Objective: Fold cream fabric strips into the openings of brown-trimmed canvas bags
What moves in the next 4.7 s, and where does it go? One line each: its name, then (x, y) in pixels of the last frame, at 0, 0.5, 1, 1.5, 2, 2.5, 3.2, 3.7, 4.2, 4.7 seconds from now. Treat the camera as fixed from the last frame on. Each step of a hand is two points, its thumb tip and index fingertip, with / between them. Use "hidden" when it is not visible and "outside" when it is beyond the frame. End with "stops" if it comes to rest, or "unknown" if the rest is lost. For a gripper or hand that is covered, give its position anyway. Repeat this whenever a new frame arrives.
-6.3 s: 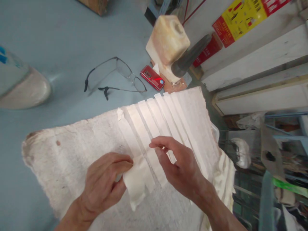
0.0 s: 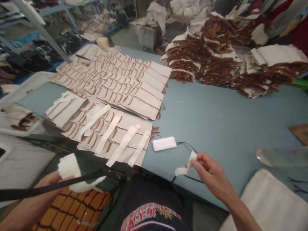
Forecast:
cream fabric strip: hidden hidden hidden (187, 176) (184, 160) (177, 155) (182, 154) (185, 150) stops
cream fabric strip: (188, 164) (191, 155) (149, 147) (170, 156) (185, 168) (181, 167) (180, 167) (166, 162) (196, 154) (199, 158)
white power bank: (164, 144) (164, 144) (174, 141) (200, 149) (211, 153) stops
right hand: (190, 157)/(189, 164) (190, 154)/(190, 156) (151, 150)/(152, 149) (169, 158)/(170, 159) (163, 171)/(162, 170) (161, 164)/(159, 163) (157, 166)/(157, 163) (160, 155)/(161, 156) (197, 149)/(194, 152) (201, 159)/(204, 165)

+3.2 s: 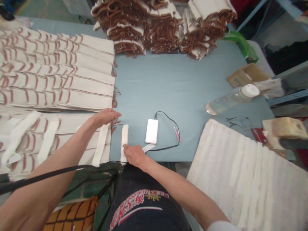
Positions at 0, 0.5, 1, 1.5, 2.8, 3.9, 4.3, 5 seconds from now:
cream fabric strip: (148, 148) (132, 150) (133, 137) (127, 143) (132, 161) (136, 165) (129, 155) (134, 165)
right hand: (124, 158)/(125, 154) (123, 147)/(125, 146) (127, 134)/(135, 135) (128, 143)/(133, 148) (125, 163)/(133, 159) (129, 146)/(134, 155) (125, 152)/(133, 152) (120, 152)/(132, 153)

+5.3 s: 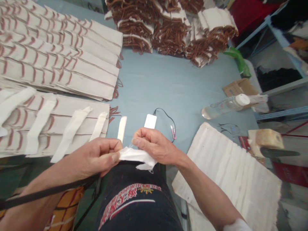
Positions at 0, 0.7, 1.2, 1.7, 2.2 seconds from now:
cream fabric strip: (137, 157) (137, 152) (139, 162) (156, 168) (187, 180)
black cable: (173, 123) (173, 123) (173, 123) (173, 123) (179, 126)
left hand: (123, 152)/(109, 164) (121, 149)/(122, 154) (123, 156)/(125, 152) (125, 143)/(125, 144) (155, 126)/(147, 117)
right hand: (125, 141)/(136, 145) (127, 154)/(137, 151) (130, 168)/(139, 163) (167, 163)/(168, 166) (190, 165)/(186, 174)

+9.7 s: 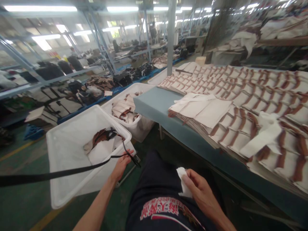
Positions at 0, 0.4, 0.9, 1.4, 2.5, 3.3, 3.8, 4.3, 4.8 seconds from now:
cream fabric strip: (183, 180) (186, 180) (185, 176) (180, 171) (162, 170) (137, 177) (149, 158) (158, 156) (157, 160)
black cable: (120, 156) (128, 157) (130, 156) (138, 153) (128, 153) (135, 150) (122, 169) (133, 177) (138, 145)
left hand: (131, 153)/(132, 151) (137, 159)/(138, 158) (137, 158)/(137, 155) (146, 160)/(145, 157) (128, 161)/(128, 154) (137, 150)/(138, 149) (114, 162)/(121, 167) (137, 178)/(138, 179) (125, 148)/(126, 151)
right hand: (182, 172)/(185, 184) (184, 171)/(188, 183) (185, 166)/(187, 180) (179, 164)/(183, 176) (159, 165)/(165, 175) (139, 179)/(141, 182) (150, 140)/(151, 152) (156, 141)/(159, 148) (157, 143)/(156, 150)

